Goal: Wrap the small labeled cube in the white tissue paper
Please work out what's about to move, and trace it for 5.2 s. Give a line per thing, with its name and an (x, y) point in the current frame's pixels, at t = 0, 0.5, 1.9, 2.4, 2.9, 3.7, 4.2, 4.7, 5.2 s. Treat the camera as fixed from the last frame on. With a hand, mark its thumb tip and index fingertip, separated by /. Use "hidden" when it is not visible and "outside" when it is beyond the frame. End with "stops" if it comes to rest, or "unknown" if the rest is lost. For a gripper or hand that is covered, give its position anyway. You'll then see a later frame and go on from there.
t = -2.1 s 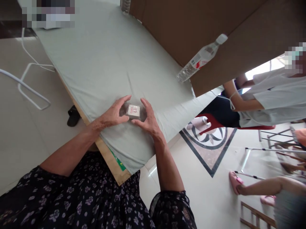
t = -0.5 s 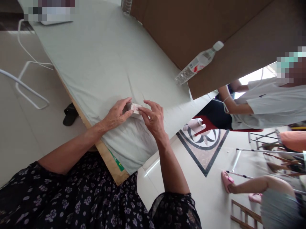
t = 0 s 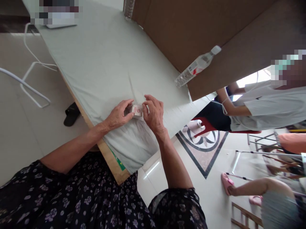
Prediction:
small cube with red label: (137, 111) (137, 113) (145, 115) (145, 115) (145, 115) (166, 113) stops
white tissue paper: (137, 111) (142, 107) (144, 108) (141, 104) (142, 107) (134, 107) (135, 105) (135, 107) (134, 109)
left hand: (133, 113)/(135, 101) (133, 119)/(139, 100) (131, 109)/(129, 111) (115, 98)/(116, 94) (132, 102)/(133, 99) (129, 123)/(130, 106) (127, 123)/(128, 106) (131, 116)/(134, 105) (130, 119)/(132, 104)
right hand: (143, 104)/(140, 105) (150, 82)/(148, 83) (154, 106)/(151, 111) (162, 105)/(163, 104) (142, 128)/(139, 124) (162, 116)/(170, 109) (130, 123)/(132, 114) (139, 115)/(137, 107) (159, 123)/(159, 117)

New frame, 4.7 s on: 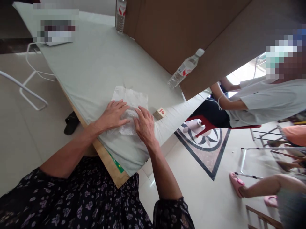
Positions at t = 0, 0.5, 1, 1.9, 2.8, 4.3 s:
small cube with red label: (160, 114) (160, 114) (149, 111) (130, 113) (131, 113) hidden
white tissue paper: (130, 109) (130, 111) (131, 112) (129, 110) (131, 103) (129, 105)
left hand: (127, 119)/(130, 108) (126, 122)/(127, 107) (122, 125)/(123, 107) (122, 124)/(123, 107) (129, 110)/(126, 109) (118, 107)/(116, 105)
right hand: (135, 117)/(132, 109) (155, 123)/(155, 118) (146, 116)/(150, 105) (130, 119)/(133, 106) (135, 109)/(134, 111) (127, 118)/(125, 114)

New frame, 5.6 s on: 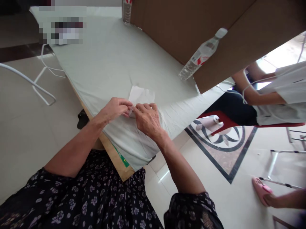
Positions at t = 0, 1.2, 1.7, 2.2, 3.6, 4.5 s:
white tissue paper: (141, 100) (143, 101) (138, 99) (139, 101) (134, 114) (135, 113)
left hand: (127, 110)/(133, 107) (135, 110)/(137, 112) (133, 112)/(137, 101) (134, 110)/(135, 108) (127, 117)/(135, 106) (134, 114)/(138, 109)
right hand: (138, 114)/(132, 112) (144, 106)/(152, 96) (138, 107)/(138, 97) (146, 104)/(150, 99) (138, 116)/(136, 108) (135, 111)/(137, 113)

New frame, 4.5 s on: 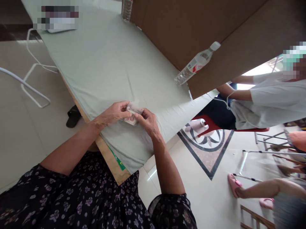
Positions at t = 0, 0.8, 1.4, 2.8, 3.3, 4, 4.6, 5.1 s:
small cube with red label: (131, 118) (132, 117) (130, 115) (131, 110) stops
left hand: (133, 116)/(136, 110) (133, 114)/(136, 108) (129, 105)/(133, 106) (125, 113)/(127, 93) stops
right hand: (134, 113)/(134, 114) (135, 100)/(136, 105) (134, 109)/(132, 110) (129, 117)/(140, 98) (127, 116)/(139, 99) (127, 116)/(136, 101) stops

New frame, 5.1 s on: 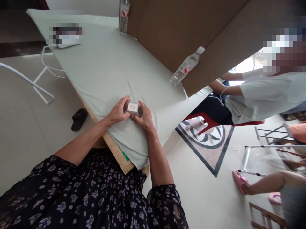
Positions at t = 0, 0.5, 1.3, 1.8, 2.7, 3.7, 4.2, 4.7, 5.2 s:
small cube with red label: (133, 109) (133, 105) (133, 100) (130, 99) (133, 100) (139, 103) stops
white tissue paper: (133, 109) (132, 108) (134, 109) (132, 108) (138, 101) (141, 103) (136, 103) (136, 97) (136, 97)
left hand: (128, 113)/(130, 96) (128, 114)/(131, 96) (129, 115)/(133, 97) (129, 115)/(133, 97) (134, 116)/(135, 103) (133, 110)/(130, 107) (120, 101)/(119, 103) (113, 102)/(113, 90) (128, 105)/(129, 91)
right hand: (130, 115)/(136, 101) (138, 109)/(135, 106) (139, 102)/(136, 105) (136, 105)/(136, 109) (142, 72)/(145, 78) (151, 105)/(151, 109) (146, 105)/(147, 102) (154, 102)/(154, 97) (139, 110)/(138, 104)

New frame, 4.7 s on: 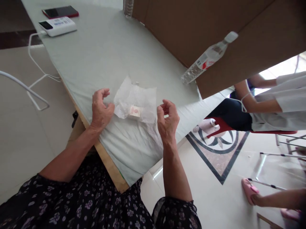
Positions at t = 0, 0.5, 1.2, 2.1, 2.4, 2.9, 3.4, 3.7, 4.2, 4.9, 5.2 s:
small cube with red label: (135, 113) (136, 113) (143, 110) (170, 113) (170, 113) (170, 113) (141, 108) (135, 111) stops
white tissue paper: (135, 102) (135, 102) (134, 107) (135, 106) (136, 106) (135, 109) (132, 106) (133, 105) (134, 105) (134, 105) (135, 100)
left hand: (109, 105)/(109, 90) (126, 110)/(129, 92) (127, 127)/(128, 106) (123, 122)/(123, 103) (126, 118)/(128, 105) (126, 124)/(127, 105) (126, 125)/(128, 104) (127, 125)/(128, 104) (126, 125)/(128, 104) (127, 130)/(129, 115) (132, 110)/(129, 112)
right hand: (158, 107)/(160, 100) (139, 118)/(139, 108) (140, 114)/(143, 102) (134, 123)/(138, 112) (134, 123)/(138, 112) (166, 116)/(181, 107) (140, 114)/(143, 100) (134, 116)/(134, 103) (135, 117)/(136, 102) (142, 123)/(139, 124) (140, 114)/(142, 113)

